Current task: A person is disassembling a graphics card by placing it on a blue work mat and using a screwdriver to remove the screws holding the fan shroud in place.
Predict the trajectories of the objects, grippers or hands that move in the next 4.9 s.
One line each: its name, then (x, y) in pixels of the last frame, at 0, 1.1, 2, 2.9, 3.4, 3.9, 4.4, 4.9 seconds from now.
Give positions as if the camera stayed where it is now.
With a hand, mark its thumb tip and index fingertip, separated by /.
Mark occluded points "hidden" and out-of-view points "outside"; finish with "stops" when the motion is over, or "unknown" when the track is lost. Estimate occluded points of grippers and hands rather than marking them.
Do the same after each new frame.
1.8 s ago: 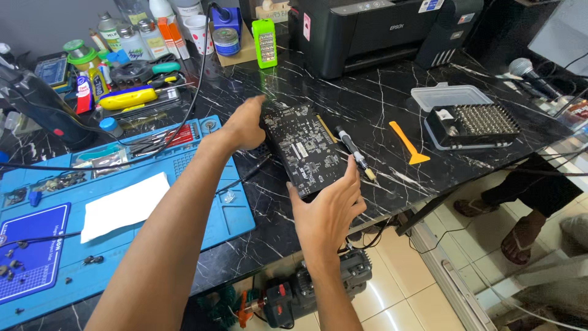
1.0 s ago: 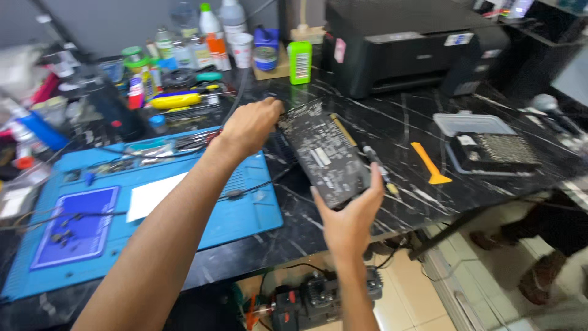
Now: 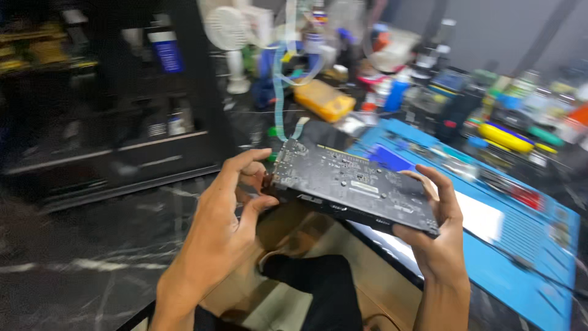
ASUS dual-fan graphics card: (354, 188) (271, 176) (290, 191) (303, 189) (308, 192) (305, 194) (294, 183) (289, 185)
left hand: (266, 198)/(269, 152) (197, 161)/(202, 196) (258, 195)/(234, 170) (240, 217)/(237, 203) (237, 246)/(234, 214) (239, 271)/(238, 225) (245, 208)/(238, 186) (255, 208)/(229, 182)
right hand: (392, 229)/(419, 169) (320, 158)/(302, 161) (375, 166)/(338, 201) (385, 163)/(340, 144) (371, 170)/(354, 131) (369, 167)/(353, 133) (382, 164)/(346, 139) (372, 167)/(341, 163)

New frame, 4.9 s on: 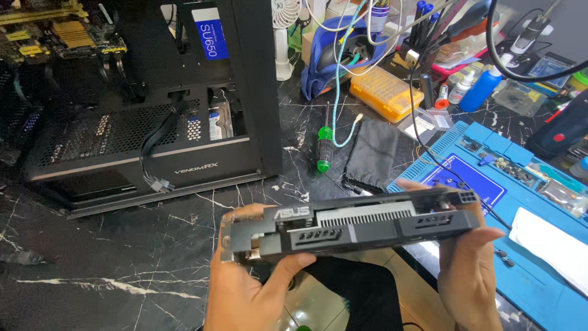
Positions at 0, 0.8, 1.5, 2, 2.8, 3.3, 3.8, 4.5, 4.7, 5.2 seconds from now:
ASUS dual-fan graphics card: (354, 225) (350, 237) (363, 241) (361, 240) (357, 222) (360, 216) (369, 215) (391, 222) (393, 229) (423, 254)
left hand: (307, 251)/(274, 212) (272, 238)/(286, 207) (254, 194)/(272, 232) (254, 204)/(274, 202) (239, 184)/(296, 193) (243, 178)/(254, 171) (255, 174)/(284, 168) (292, 192)/(310, 186) (300, 211)/(299, 177) (349, 233)/(360, 197)
right hand: (493, 227)/(421, 194) (433, 180)/(398, 207) (439, 266)/(476, 215) (459, 203)/(416, 206) (439, 185)/(398, 194) (446, 184)/(405, 190) (461, 184)/(410, 190) (476, 201)/(430, 200) (485, 206)/(432, 204) (534, 230)/(459, 222)

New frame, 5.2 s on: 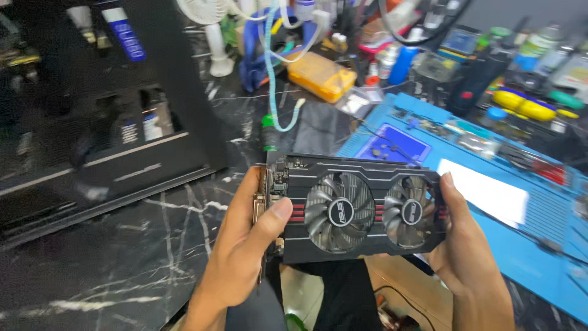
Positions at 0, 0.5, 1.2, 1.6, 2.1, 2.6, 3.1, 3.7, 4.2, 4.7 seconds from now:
ASUS dual-fan graphics card: (358, 210) (462, 286) (527, 298) (546, 284) (535, 270) (489, 245) (504, 245) (525, 280) outside outside
thin black power cable: (419, 165) (419, 165) (419, 165) (419, 165) (419, 165) (419, 165) (419, 165) (419, 165) (419, 165) (462, 160)
small black screws: (434, 202) (434, 202) (431, 206) (430, 208) (401, 186) (362, 171) (387, 191) stops
left hand: (284, 199)/(294, 169) (409, 225)/(371, 222) (455, 193)/(467, 199) (429, 212)/(440, 200) (396, 202)/(408, 197) (366, 186)/(380, 171) (435, 191)/(428, 177) (459, 189)/(451, 180) (514, 229)/(529, 228) (503, 197)/(536, 203)
right hand: (444, 173)/(391, 180) (547, 273)/(503, 268) outside outside outside/(582, 291) outside/(559, 262) outside/(557, 273) outside outside outside

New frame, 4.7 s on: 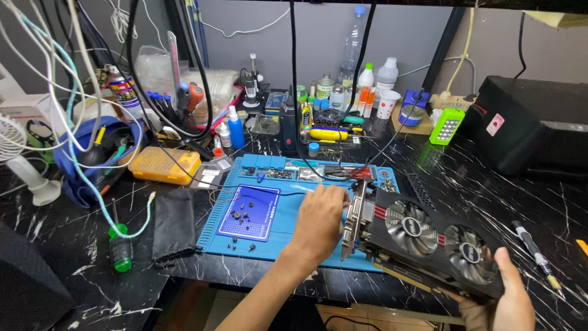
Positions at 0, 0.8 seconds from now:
ASUS dual-fan graphics card: (426, 241) (422, 266)
thin black power cable: (299, 194) (317, 201)
left hand: (327, 212)/(345, 208) (342, 194)/(341, 195)
right hand: (501, 250)/(477, 253) (498, 263)/(469, 265)

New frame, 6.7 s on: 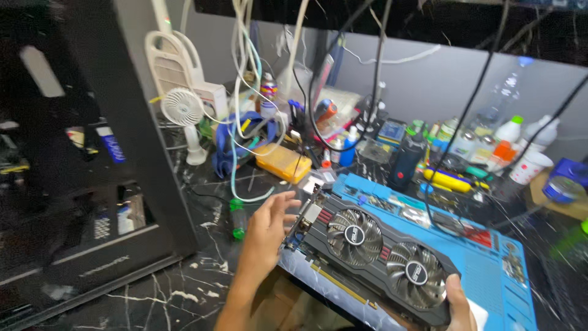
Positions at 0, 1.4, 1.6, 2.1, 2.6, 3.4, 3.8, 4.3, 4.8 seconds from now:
ASUS dual-fan graphics card: (375, 255) (357, 270) (372, 275) (432, 308) outside (445, 284) stops
white paper tissue: (478, 314) (443, 288) (515, 293) outside stops
left hand: (279, 196)/(295, 194) (315, 234)/(317, 238) (333, 237)/(332, 241) (389, 259)/(389, 264) (426, 290)/(405, 279) (388, 237)/(386, 221) (383, 235)/(388, 224) (393, 254)/(392, 232) (393, 287)/(393, 257)
right hand: (458, 273)/(437, 273) (458, 288)/(462, 298) (537, 308)/(546, 315) outside outside (511, 309)/(519, 300) (502, 315)/(516, 308) (507, 316)/(516, 304) (439, 299)/(445, 293)

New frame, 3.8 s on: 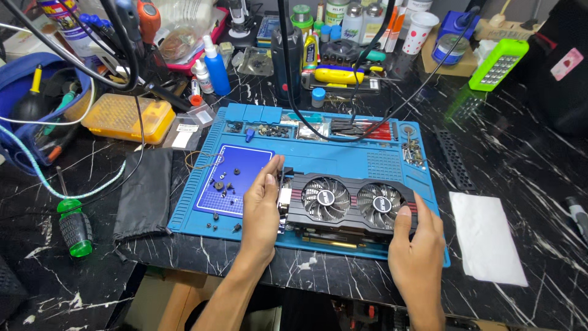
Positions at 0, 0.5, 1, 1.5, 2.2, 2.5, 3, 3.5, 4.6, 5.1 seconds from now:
black and silver precision screwdriver: (579, 219) (579, 219) (579, 219) (579, 219) (577, 225) outside (422, 211) (380, 171) (369, 175) (367, 176)
left hand: (271, 175)/(278, 157) (284, 196)/(280, 168) (281, 248)/(278, 207) (301, 287)/(309, 262) outside (585, 325)/(582, 287) (368, 264)/(375, 241) (328, 233)/(303, 189) (322, 232)/(312, 197) (320, 232)/(311, 198)
right hand: (406, 210)/(417, 195) (409, 211)/(417, 193) (340, 232)/(343, 224) (329, 273)/(336, 256) outside outside (419, 234)/(453, 206) (368, 165)/(391, 148) (345, 176)/(353, 152) (341, 176)/(349, 154)

